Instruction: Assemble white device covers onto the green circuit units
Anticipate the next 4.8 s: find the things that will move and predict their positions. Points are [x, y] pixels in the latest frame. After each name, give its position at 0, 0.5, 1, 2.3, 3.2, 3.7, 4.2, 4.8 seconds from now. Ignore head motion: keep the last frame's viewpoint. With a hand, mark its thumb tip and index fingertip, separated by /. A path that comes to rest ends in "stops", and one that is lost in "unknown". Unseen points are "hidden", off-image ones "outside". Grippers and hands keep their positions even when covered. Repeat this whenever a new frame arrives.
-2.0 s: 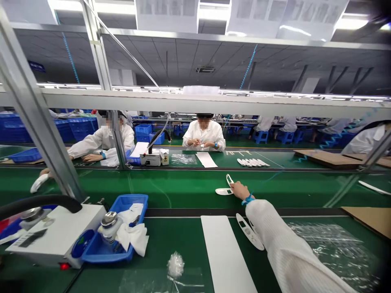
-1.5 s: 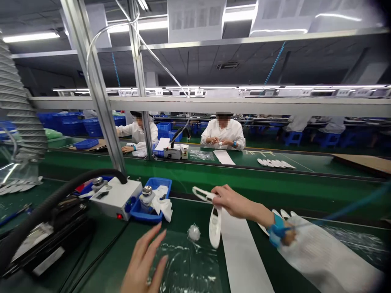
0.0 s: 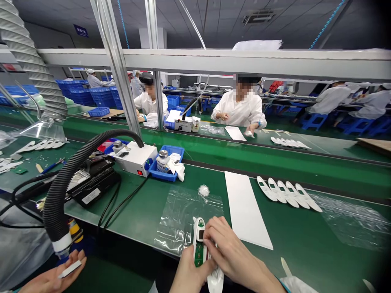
white device cover with buttons: [215, 278] [193, 257] hidden [203, 270] [177, 259] [89, 279] [75, 277] [76, 276]
green circuit unit in white housing: [199, 243] [173, 245] hidden [186, 258] [151, 263] [98, 281] outside outside
left hand: [221, 256]/[211, 260] [192, 255]/[190, 255] unknown
right hand: [208, 240]/[208, 249] [204, 191]/[203, 194] [223, 239]/[225, 247] [209, 243]/[211, 254] [170, 257]/[169, 263] [88, 257]/[86, 282] [73, 257]/[73, 273] [76, 255]/[75, 271]

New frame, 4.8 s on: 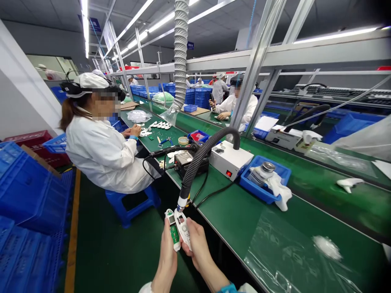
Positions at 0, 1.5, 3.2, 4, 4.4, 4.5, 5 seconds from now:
white device cover with buttons: [183, 230] [246, 277] hidden hidden hidden hidden hidden
green circuit unit in white housing: [173, 230] [214, 261] hidden outside hidden hidden hidden
left hand: [170, 216]/[179, 217] [203, 246]/[201, 245] unknown
right hand: [187, 215]/[179, 224] [236, 274]/[216, 277] outside outside outside outside outside

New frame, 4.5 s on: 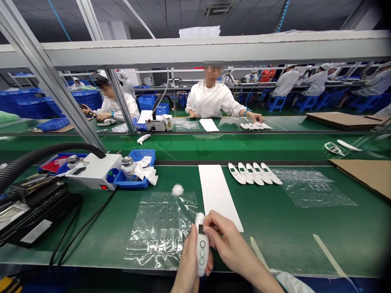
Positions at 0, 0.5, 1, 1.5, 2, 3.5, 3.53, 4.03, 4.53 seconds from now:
white device cover with buttons: [202, 246] [199, 250] [199, 250] [195, 247] [190, 253] [176, 138] stops
green circuit unit in white housing: [197, 236] [194, 240] [194, 240] [190, 240] [187, 246] [176, 140] stops
left hand: [194, 223]/[211, 247] [192, 225]/[210, 251] [192, 225]/[210, 251] [199, 232]/[205, 237] [191, 235]/[204, 239] [121, 220]/[123, 216] stops
right hand: [206, 225]/[207, 234] [204, 225]/[206, 234] [204, 226]/[206, 235] [203, 223]/[203, 224] [192, 230]/[192, 228] [221, 173]/[219, 172] [221, 173]/[219, 172] [220, 177]/[218, 175] [219, 177]/[218, 176]

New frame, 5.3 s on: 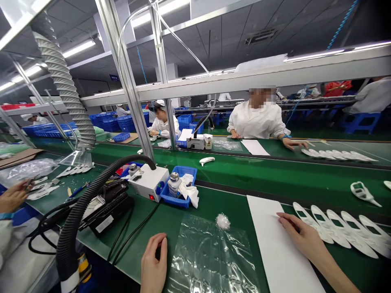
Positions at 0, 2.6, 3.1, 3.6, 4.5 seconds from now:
white device cover with buttons: hidden hidden [332, 145] [250, 274] outside
green circuit unit in white housing: [365, 193] [303, 176] [291, 172] [230, 265] outside
right hand: [281, 220]/[278, 217] [299, 178]/[307, 182] [293, 177]/[297, 183] [260, 284]/[248, 276] [228, 271]/[218, 264]

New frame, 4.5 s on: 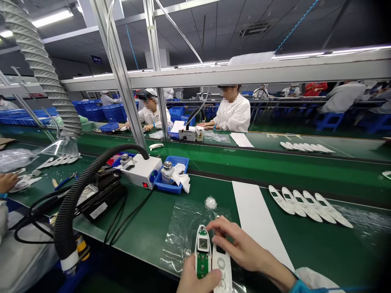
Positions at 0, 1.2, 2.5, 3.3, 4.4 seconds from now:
white device cover with buttons: [222, 267] [167, 267] outside [141, 292] outside
green circuit unit in white housing: [203, 253] [149, 264] [187, 281] outside outside
left hand: [219, 269]/[209, 257] [167, 263]/[162, 261] [206, 285]/[199, 283] [76, 287]/[100, 277] outside
right hand: [214, 237]/[206, 233] [216, 230]/[218, 238] [212, 264]/[216, 274] [143, 277]/[144, 278] [72, 276]/outside

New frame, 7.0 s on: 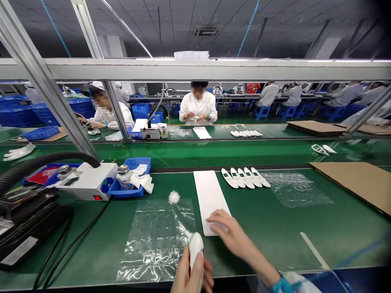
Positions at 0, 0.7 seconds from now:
white device cover with buttons: [198, 259] [203, 241]
green circuit unit in white housing: [192, 254] [197, 231]
left hand: [202, 246]/[203, 240] [200, 222]/[206, 227]
right hand: [210, 226]/[204, 226] [219, 210]/[223, 217]

